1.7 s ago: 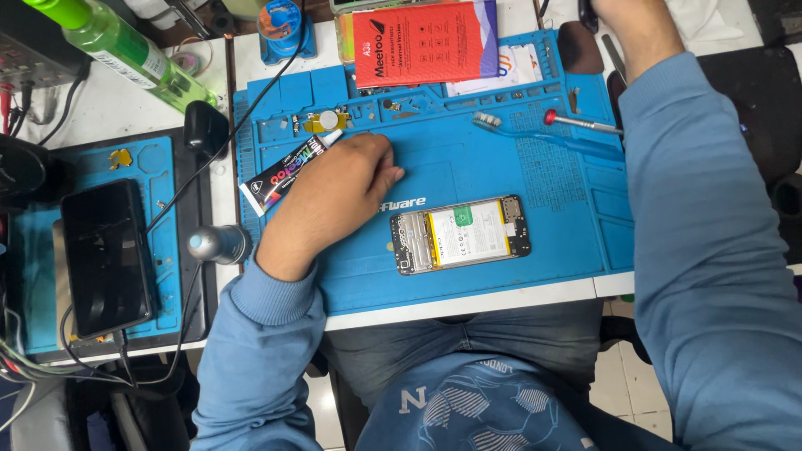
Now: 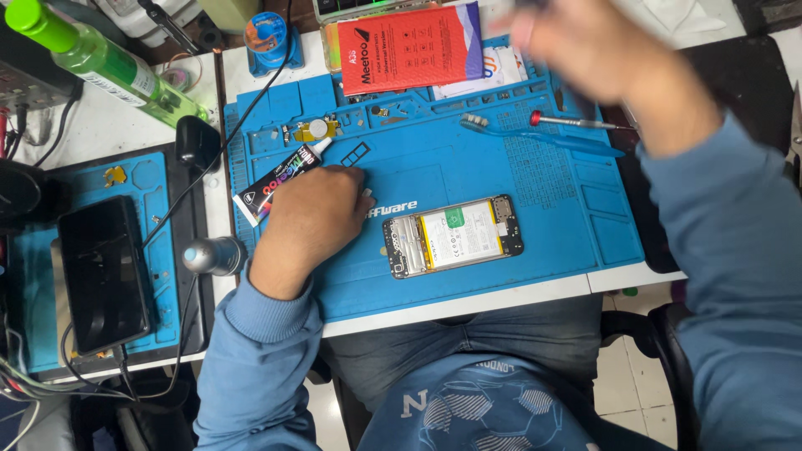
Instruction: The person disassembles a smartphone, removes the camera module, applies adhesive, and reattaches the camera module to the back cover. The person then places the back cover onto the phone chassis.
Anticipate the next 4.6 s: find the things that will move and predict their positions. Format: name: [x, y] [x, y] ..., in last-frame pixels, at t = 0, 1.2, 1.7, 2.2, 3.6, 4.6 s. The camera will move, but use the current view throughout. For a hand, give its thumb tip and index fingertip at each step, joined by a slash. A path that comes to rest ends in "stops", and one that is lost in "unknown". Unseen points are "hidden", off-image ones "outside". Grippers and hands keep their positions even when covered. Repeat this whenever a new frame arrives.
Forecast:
dark phone back cover: [536, 10] [482, 185] [477, 176] [466, 180] [459, 183] [457, 208]
left hand: [370, 200]/[353, 197] [370, 195]/[357, 184] [363, 198]/[347, 205] [412, 155]/[410, 120] [419, 171]/[420, 127] [414, 159]/[415, 140]
right hand: [494, 41]/outside [473, 225]/[436, 136] [465, 222]/[438, 129] [455, 227]/[437, 132] [447, 237]/[423, 147] [456, 211]/[427, 152]

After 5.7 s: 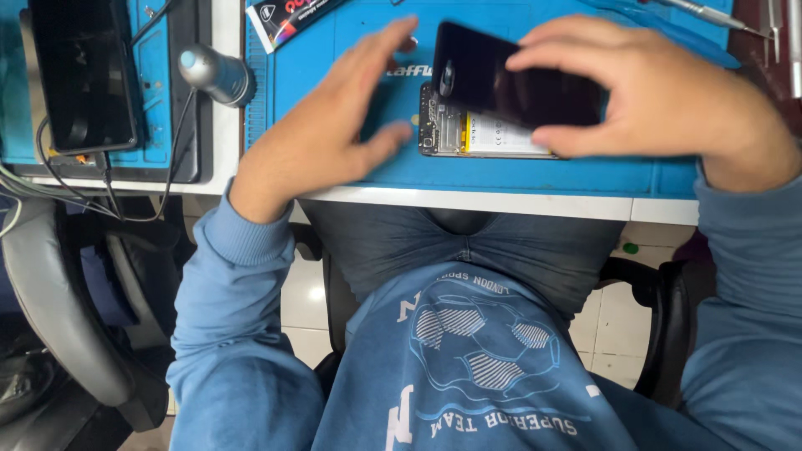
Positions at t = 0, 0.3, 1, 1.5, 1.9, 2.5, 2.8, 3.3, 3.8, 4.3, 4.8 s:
dark phone back cover: [526, 83] [510, 118] [502, 122] [503, 122] [507, 107] [502, 135] [504, 147] [505, 138] [481, 140] [478, 142] [505, 175]
smartphone chassis with screen: [504, 130] hidden hidden hidden hidden [503, 112] [506, 119] [506, 118] [481, 129] [478, 131] [505, 162]
left hand: [407, 139]/[411, 21] [424, 174]/[435, 53] [419, 169]/[442, 90] [429, 160]/[441, 67] [436, 102]/[434, 86] [457, 148]/[420, 111] [476, 159]/[445, 133] [464, 145]/[449, 125] [459, 149]/[448, 122] [427, 146]/[432, 126] [482, 187]/[483, 161]
right hand: [547, 143]/[522, 67] [527, 167]/[503, 108] [526, 185]/[500, 120] [520, 181]/[512, 76] [532, 148]/[543, 77] [593, 126]/[598, 112] [533, 150]/[546, 127] [529, 147]/[547, 108] [507, 151]/[506, 109] [487, 148]/[495, 107] [554, 173]/[550, 152]

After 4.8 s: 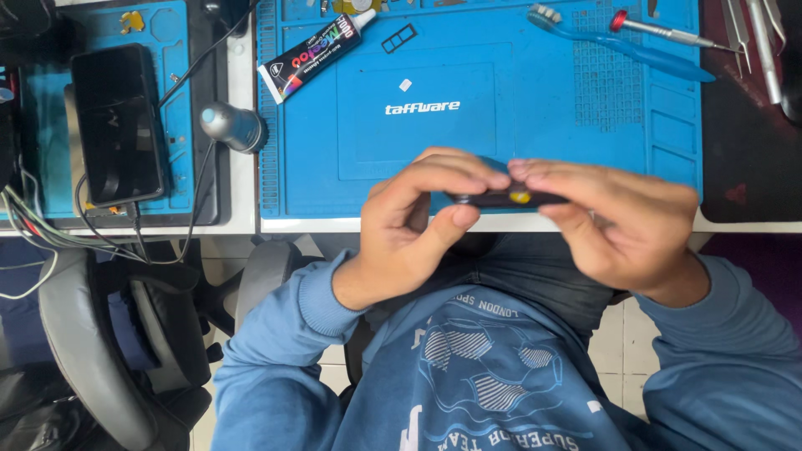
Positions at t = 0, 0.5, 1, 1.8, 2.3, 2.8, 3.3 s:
dark phone back cover: [504, 198] [511, 144] [514, 182] [545, 198] [523, 193] [503, 189] [502, 186]
smartphone chassis with screen: [504, 185] [511, 137] [513, 160] [540, 171] [520, 164] [505, 171] [503, 171]
left hand: [482, 210]/[481, 187] [427, 161]/[427, 144] [471, 195]/[448, 173] [458, 232]/[474, 195] [460, 163]/[455, 131] [455, 197]/[445, 171] [454, 199]/[448, 173]
right hand: [550, 193]/[544, 174] [591, 155]/[601, 94] [559, 187]/[583, 166] [563, 209]/[582, 174] [522, 214]/[547, 182] [560, 189]/[588, 160] [554, 187]/[563, 167]

